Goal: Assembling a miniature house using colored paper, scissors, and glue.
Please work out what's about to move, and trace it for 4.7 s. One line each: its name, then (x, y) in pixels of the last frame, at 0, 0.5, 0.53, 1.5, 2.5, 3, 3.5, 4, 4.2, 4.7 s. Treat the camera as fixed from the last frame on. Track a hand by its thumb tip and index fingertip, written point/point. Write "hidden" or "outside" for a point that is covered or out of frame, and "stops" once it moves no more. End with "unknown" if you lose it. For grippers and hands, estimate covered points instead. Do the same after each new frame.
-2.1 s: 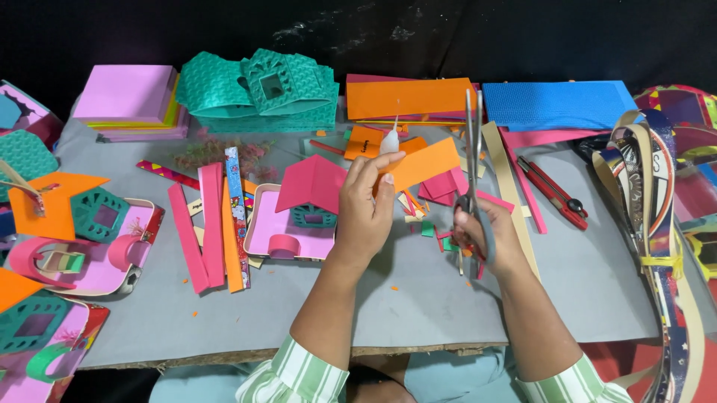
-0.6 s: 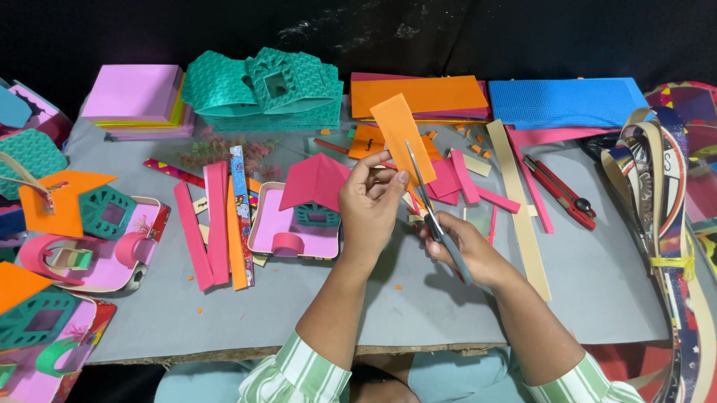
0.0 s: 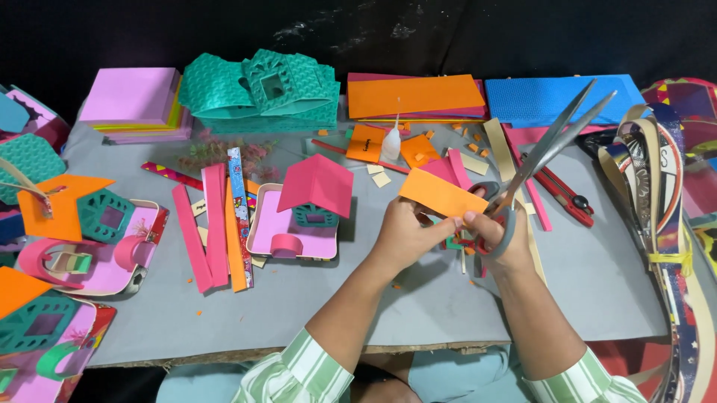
large scissors with grey-red handles: (514, 185) (497, 178) (497, 177) (422, 213) (424, 217) stops
orange paper piece: (444, 196) (433, 229) (433, 220) (386, 144) (397, 145) stops
left hand: (455, 226)/(449, 195) (414, 239)/(430, 217) (413, 231)/(425, 208) (387, 177)/(370, 148) (389, 181)/(370, 135) (393, 185)/(371, 135) (396, 184)/(375, 137) (399, 181)/(376, 134) stops
right hand: (465, 212)/(473, 199) (458, 206)/(463, 193) (460, 205)/(462, 195) (418, 243)/(411, 240) (419, 244)/(412, 242) (421, 245)/(412, 242) (418, 245)/(411, 247) stops

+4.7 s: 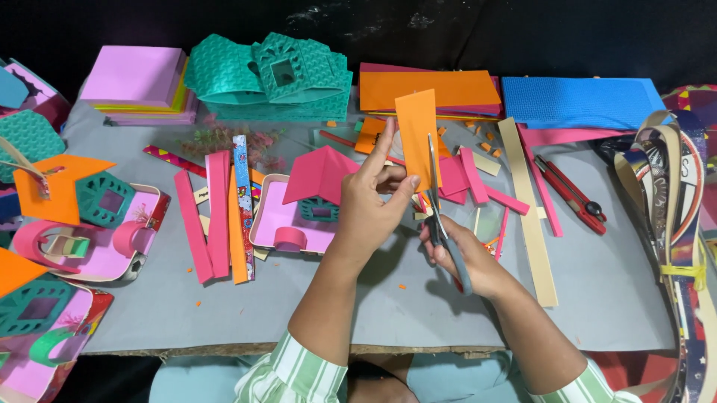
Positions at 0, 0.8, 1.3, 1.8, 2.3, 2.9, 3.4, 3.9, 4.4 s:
orange paper piece: (418, 140) (417, 136) (400, 140) (402, 142) (400, 140) (417, 159) (420, 163) (414, 165) (429, 180)
left hand: (413, 179)/(391, 120) (413, 176)/(392, 127) (397, 164)/(375, 123) (398, 165)/(377, 126) (396, 162)/(376, 123) (405, 167)/(387, 114) (409, 170)/(394, 121) (395, 162)/(380, 119) (413, 175)/(407, 139)
right hand: (432, 247)/(421, 243) (432, 241)/(426, 251) (425, 245)/(427, 257) (422, 246)/(427, 256) (422, 245)/(430, 255) (427, 241)/(433, 249) (432, 238)/(441, 252) stops

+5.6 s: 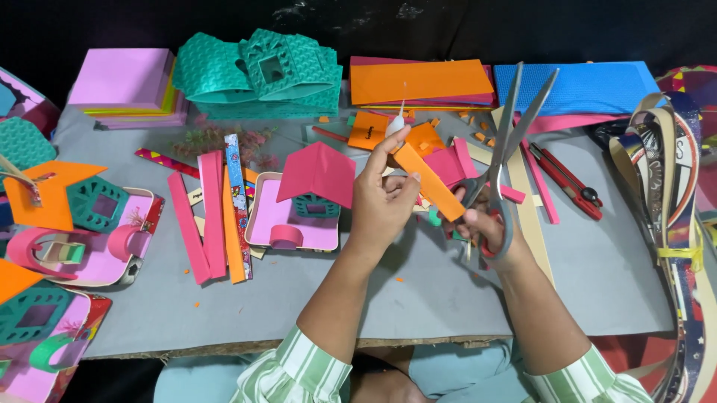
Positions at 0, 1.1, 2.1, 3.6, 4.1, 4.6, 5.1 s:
large scissors with grey-red handles: (495, 170) (430, 200) (518, 148) (506, 162) stops
orange paper piece: (430, 181) (386, 133) (417, 171) (402, 215) (295, 171) (344, 207) (348, 219)
miniature house with pink roof: (301, 199) (301, 199) (301, 199) (301, 199) (320, 204) (381, 201) (381, 202)
left hand: (434, 199)/(437, 185) (396, 160)/(386, 134) (417, 195)/(407, 128) (404, 214)/(408, 179) (285, 169)/(281, 142) (337, 203)/(336, 180) (342, 210)/(340, 188)
right hand: (465, 197)/(471, 199) (431, 234)/(424, 238) (502, 194)/(531, 178) (417, 208)/(409, 210) (337, 256)/(348, 230) (418, 232)/(423, 227) (415, 234)/(418, 227)

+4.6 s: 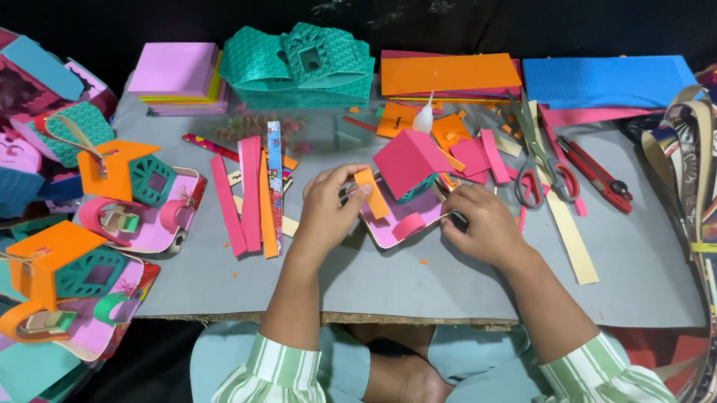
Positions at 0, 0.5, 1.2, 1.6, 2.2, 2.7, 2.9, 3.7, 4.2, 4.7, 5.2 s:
large scissors with grey-red handles: (536, 150) (536, 150) (536, 150) (536, 150) (536, 150) (536, 150) (536, 150) (536, 150) (533, 145) (530, 156) (467, 171)
orange paper piece: (372, 194) (375, 206) (377, 202) (376, 204) (374, 205) (376, 204) (380, 201) (439, 209) (449, 211) (470, 240) (455, 220)
miniature house with pink roof: (408, 189) (408, 190) (407, 190) (406, 191) (405, 192) (405, 191) (410, 190) (362, 175) stops
long beige strip: (557, 201) (557, 201) (557, 201) (557, 201) (557, 201) (557, 201) (557, 201) (557, 201) (557, 201) (557, 201) (532, 153)
left hand: (366, 190)/(365, 168) (371, 197)/(369, 176) (373, 195)/(366, 178) (368, 196)/(363, 183) (370, 198)/(365, 180) (368, 196)/(365, 181) (361, 185)/(353, 166) (443, 212)/(428, 179) (447, 213)/(447, 167) (468, 237)/(488, 227) (452, 221)/(461, 180)
right hand: (444, 221)/(448, 216) (440, 223)/(443, 216) (439, 224)/(441, 216) (439, 224)/(441, 216) (438, 226)/(440, 216) (437, 226)/(440, 217) (432, 224)/(435, 216) (473, 200)/(439, 194) (530, 157)/(543, 147) (527, 177)/(541, 165) (529, 177)/(538, 167)

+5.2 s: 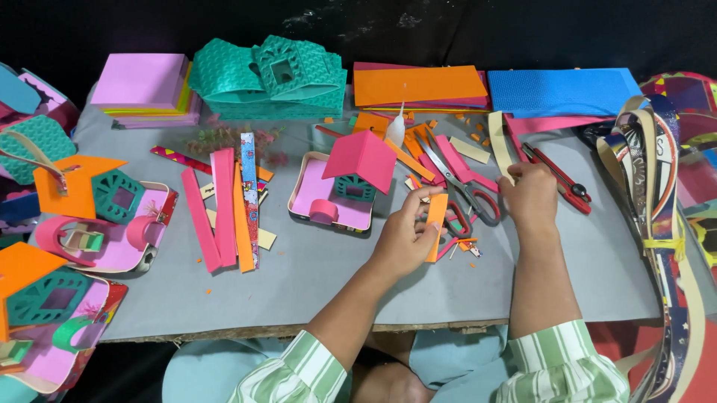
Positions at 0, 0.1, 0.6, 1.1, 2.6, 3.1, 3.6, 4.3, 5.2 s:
orange paper piece: (435, 226) (435, 228) (427, 223) (432, 225) (431, 223) (427, 223) (431, 214) (416, 214) (418, 179)
long beige strip: (504, 160) (516, 192) (516, 143) (460, 167) (452, 161) (452, 162) (455, 153) (416, 154) (412, 117)
left hand: (432, 227)/(440, 187) (433, 226)/(440, 188) (425, 222)/(426, 182) (436, 224)/(433, 182) (431, 217)/(436, 204) (432, 218)/(435, 203) (428, 214)/(438, 198) (414, 188)/(435, 190) (408, 158)/(432, 154)
right hand: (503, 183)/(510, 173) (503, 183)/(510, 173) (528, 129)/(529, 127) (468, 151)/(473, 148) (452, 200)/(452, 194) (450, 202)/(451, 194) (437, 208)/(444, 195) (428, 213)/(453, 189) (422, 215)/(413, 219)

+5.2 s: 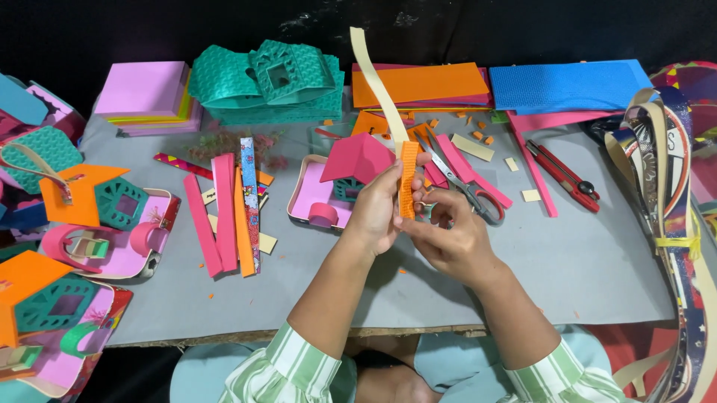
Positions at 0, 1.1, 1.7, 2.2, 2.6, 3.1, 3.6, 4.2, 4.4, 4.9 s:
large scissors with grey-red handles: (454, 181) (453, 177) (462, 187) (484, 168) (480, 176) (480, 175) (459, 179) (451, 204) (443, 204) (442, 211)
orange paper piece: (408, 180) (394, 190) (398, 186) (410, 164) (410, 170) (411, 170) (418, 177) (389, 173) (399, 184) (402, 190)
long beige strip: (392, 119) (385, 108) (387, 111) (388, 98) (389, 104) (391, 107) (417, 109) (425, 121) (435, 137) (439, 146)
left hand: (396, 159)/(423, 154) (383, 157)/(404, 147) (388, 152)/(403, 143) (396, 138)/(410, 127) (397, 139)/(413, 129) (400, 142)/(413, 130) (414, 150)/(430, 142) (386, 178)/(395, 192) (395, 189)/(400, 202) (394, 194)/(395, 213)
right hand: (412, 218)/(402, 222) (458, 211)/(483, 206) (478, 203)/(473, 191) (430, 211)/(442, 184) (421, 219)/(439, 188) (434, 209)/(447, 189) (428, 221)/(441, 204) (458, 250)/(466, 239) (452, 252)/(459, 241) (448, 255)/(458, 246)

